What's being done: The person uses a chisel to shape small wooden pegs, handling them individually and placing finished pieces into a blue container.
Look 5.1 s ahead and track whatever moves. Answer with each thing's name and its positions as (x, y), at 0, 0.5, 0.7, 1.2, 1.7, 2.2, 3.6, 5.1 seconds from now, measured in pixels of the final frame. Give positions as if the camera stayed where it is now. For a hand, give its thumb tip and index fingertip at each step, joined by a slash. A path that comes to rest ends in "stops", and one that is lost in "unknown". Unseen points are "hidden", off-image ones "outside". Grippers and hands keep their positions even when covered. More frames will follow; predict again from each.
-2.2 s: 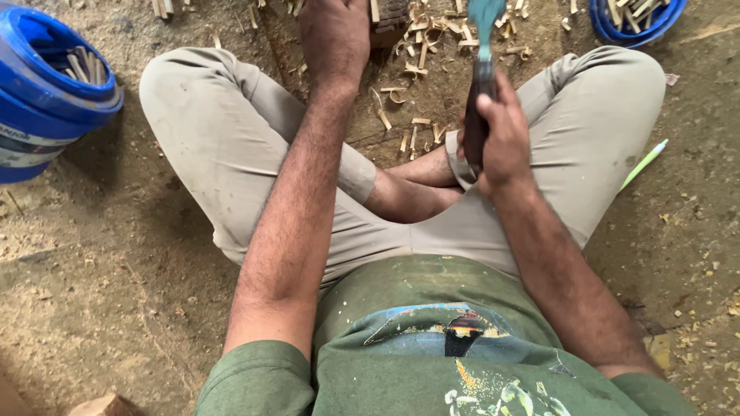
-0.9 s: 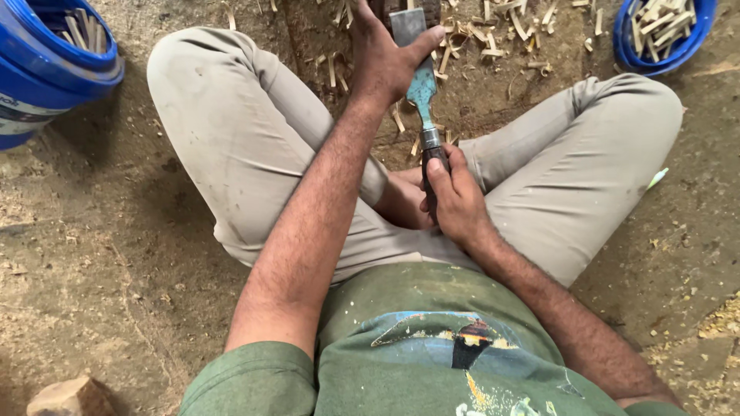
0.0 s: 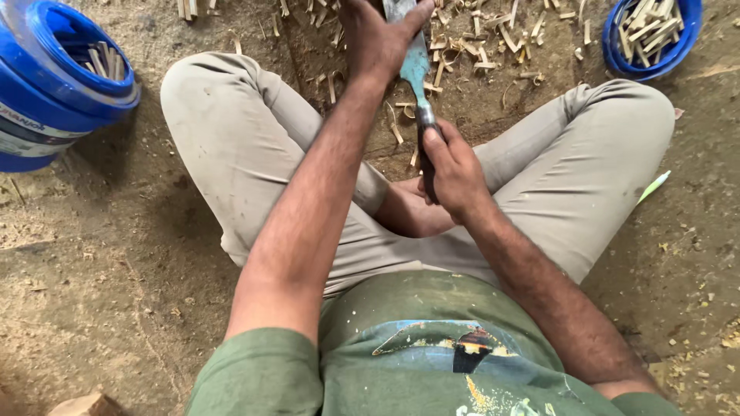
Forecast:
teal chisel with dark wooden handle: (421, 98) (424, 109) (422, 103) (472, 73) (497, 22) (490, 8) (490, 8) outside
small pale wooden peg: (406, 6) (406, 6) (406, 6) (406, 6) (420, 32) (432, 54) hidden hidden
left hand: (429, 8)/outside (437, 14)/outside (433, 7)/outside outside (406, 11)/(410, 1) (452, 64)/(447, 32) outside outside
right hand: (431, 133)/(421, 124) (431, 146)/(424, 140) (429, 136)/(422, 133) (476, 108)/(459, 105) (470, 53)/(506, 43) (450, 55)/(450, 55) (559, 46)/(578, 25) (483, 46)/(501, 29)

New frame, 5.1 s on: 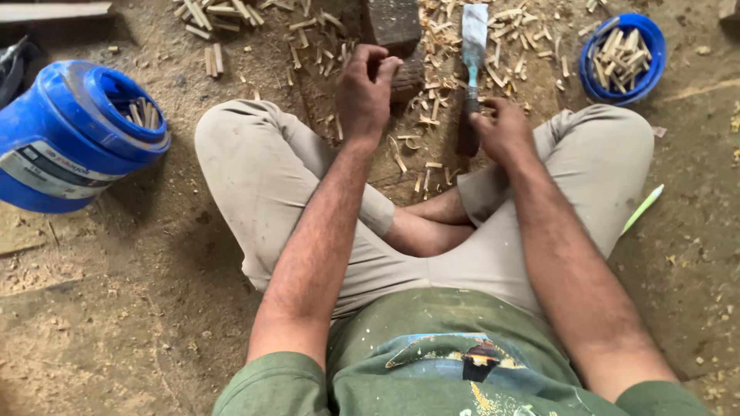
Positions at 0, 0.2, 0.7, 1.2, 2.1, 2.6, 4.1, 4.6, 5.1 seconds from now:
teal chisel with dark wooden handle: (472, 81) (473, 74) (492, 79) (481, 123) (483, 121) (474, 122) (425, 160) (421, 144) (464, 145)
small pale wooden peg: (395, 61) (394, 61) (389, 64) (396, 64) (409, 64) (397, 62) hidden hidden (406, 84)
left hand: (390, 60)/(381, 58) (387, 72)/(380, 71) (384, 69)/(378, 72) (384, 60)/(383, 59) (402, 73)/(390, 75) (399, 65)/(389, 76) (433, 99)/(372, 72) unknown
right hand: (472, 115)/(486, 102) (452, 118)/(482, 93) (478, 121)/(485, 107) (480, 167)/(480, 143) (470, 174)/(481, 149) (473, 165)/(476, 150) (436, 197)/(441, 166) (428, 172)/(433, 144) (471, 182)/(477, 151)

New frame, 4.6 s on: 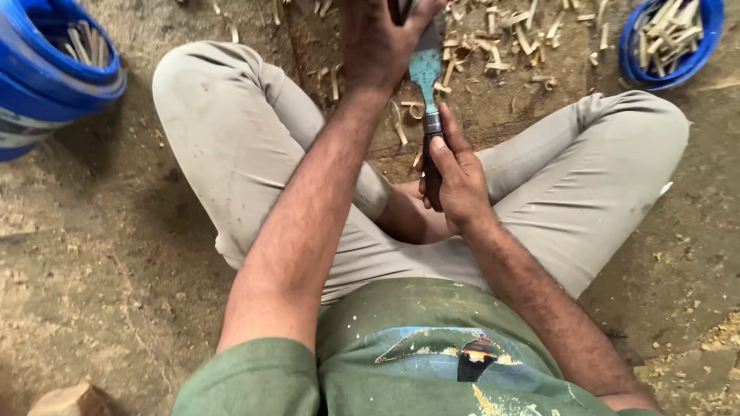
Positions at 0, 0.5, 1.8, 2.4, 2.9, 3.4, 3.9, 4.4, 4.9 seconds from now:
teal chisel with dark wooden handle: (430, 105) (483, 114) (430, 118) (482, 102) (478, 94) (480, 89) (466, 118) (431, 132) (430, 108)
small pale wooden peg: hidden (423, 27) (423, 27) (423, 27) (406, 6) outside (417, 13) (417, 13) hidden
right hand: (435, 142)/(444, 105) (485, 161)/(496, 122) (437, 160)/(443, 123) (495, 150)/(488, 110) (470, 136)/(498, 94) (456, 138)/(492, 95) (474, 163)/(475, 130) (445, 175)/(448, 137) (440, 149)/(447, 109)

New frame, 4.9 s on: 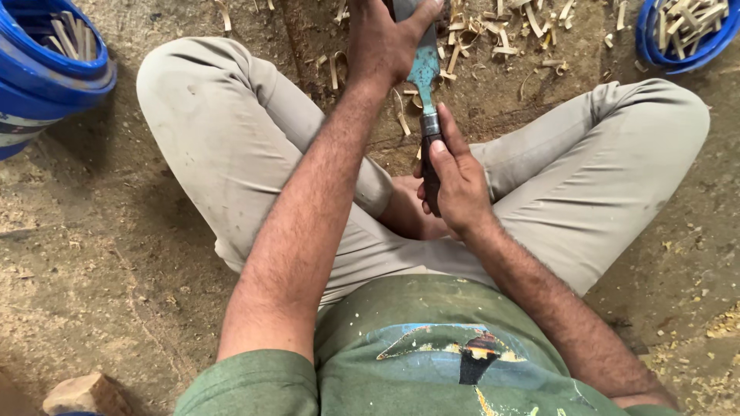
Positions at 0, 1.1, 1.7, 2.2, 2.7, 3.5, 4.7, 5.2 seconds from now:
teal chisel with dark wooden handle: (427, 104) (434, 136) (427, 111) (448, 102) (494, 93) (489, 97) (429, 132) (421, 108)
left hand: (437, 6)/outside (434, 43)/(365, 4) (435, 10)/outside outside outside/(391, 2) outside (441, 41)/(384, 6) unknown
right hand: (438, 147)/(445, 105) (450, 178)/(449, 140) (443, 149)/(443, 112) (477, 140)/(467, 104) (508, 131)/(506, 102) (504, 133)/(502, 104) (442, 168)/(441, 133) (426, 138)/(434, 101)

